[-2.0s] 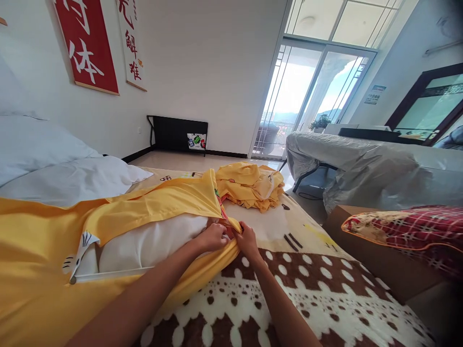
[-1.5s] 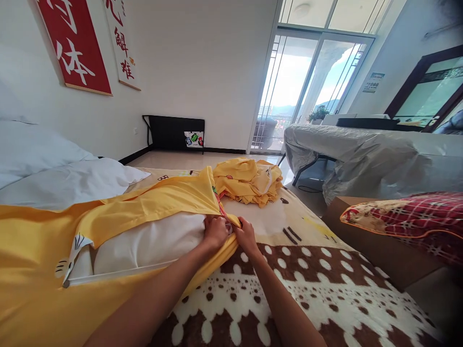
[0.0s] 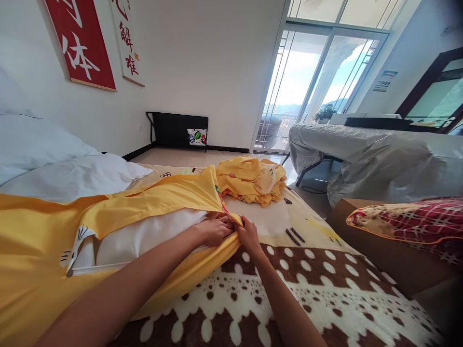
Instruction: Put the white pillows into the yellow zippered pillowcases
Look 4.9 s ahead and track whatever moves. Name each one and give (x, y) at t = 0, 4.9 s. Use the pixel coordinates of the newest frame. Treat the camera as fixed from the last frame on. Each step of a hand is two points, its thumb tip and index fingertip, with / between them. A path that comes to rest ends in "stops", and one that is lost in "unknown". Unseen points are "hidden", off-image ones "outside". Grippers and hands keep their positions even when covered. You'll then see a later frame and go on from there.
yellow zippered pillowcase: (101, 237) (193, 234)
white pillow: (141, 239) (199, 203)
left hand: (226, 233)/(235, 235) (155, 294)/(163, 286)
right hand: (236, 223)/(235, 225) outside

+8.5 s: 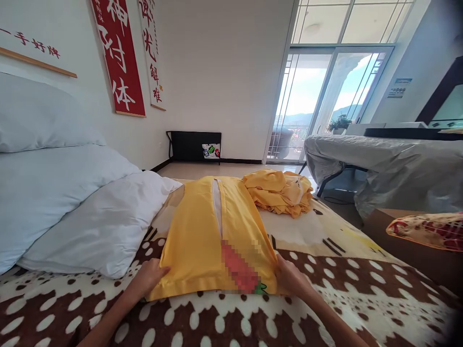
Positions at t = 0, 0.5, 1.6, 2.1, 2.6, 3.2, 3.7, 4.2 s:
yellow zippered pillowcase: (216, 236) (216, 231) (214, 233) (213, 232) (212, 258) (210, 257) (208, 253) (207, 248)
white pillow: (217, 207) (217, 209) (217, 208) (216, 208) (215, 220) (217, 224) (214, 222) (195, 219)
left hand: (169, 268)/(164, 270) (200, 265)/(202, 249) (178, 298)/(186, 275) (193, 272)/(201, 269) outside/(173, 321) (190, 240)/(188, 227) (201, 279)/(196, 256) (202, 293)/(215, 294)

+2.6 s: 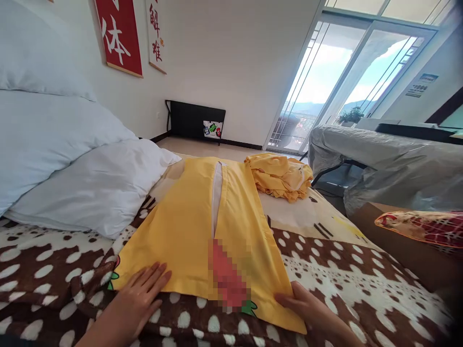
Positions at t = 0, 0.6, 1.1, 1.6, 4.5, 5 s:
yellow zippered pillowcase: (211, 229) (209, 229) (209, 225) (210, 220) (216, 257) (215, 250)
white pillow: (217, 195) (218, 199) (217, 197) (199, 191) (214, 217) (210, 220)
left hand: (157, 301)/(172, 279) (190, 212)/(189, 199) (200, 247)/(196, 227) (201, 259)/(213, 260) unknown
right hand: (278, 292)/(286, 300) (230, 220)/(233, 207) unknown

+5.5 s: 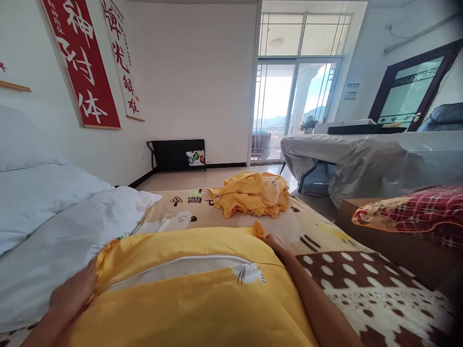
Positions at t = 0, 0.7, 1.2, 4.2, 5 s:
yellow zippered pillowcase: (192, 294) (189, 264) (181, 265) (177, 258) (180, 256)
white pillow: (181, 269) (160, 283) (151, 287) (159, 293) (163, 289)
left hand: (105, 269)/(102, 264) (259, 269)/(257, 249) (256, 273)/(259, 255) (260, 258)/(258, 251) (255, 261)/(260, 243)
right hand: (259, 239)/(264, 245) (273, 220)/(274, 212) (259, 236)/(256, 233) (263, 240)/(253, 237) (255, 238)/(247, 230)

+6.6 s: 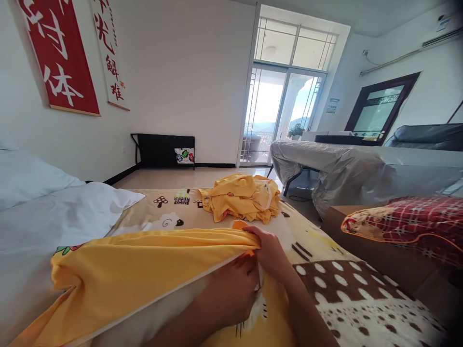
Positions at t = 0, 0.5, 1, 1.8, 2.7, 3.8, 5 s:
white pillow: (148, 318) (149, 319) (149, 318) (149, 318) (153, 317) (157, 318) (158, 320)
left hand: (256, 290)/(262, 275) (253, 272)/(254, 258) unknown
right hand: (254, 248)/(240, 232) (254, 247)/(241, 235) (259, 248)/(247, 239) (252, 246)/(243, 238) (251, 247)/(247, 248) (253, 250)/(245, 243) (254, 248)/(245, 244)

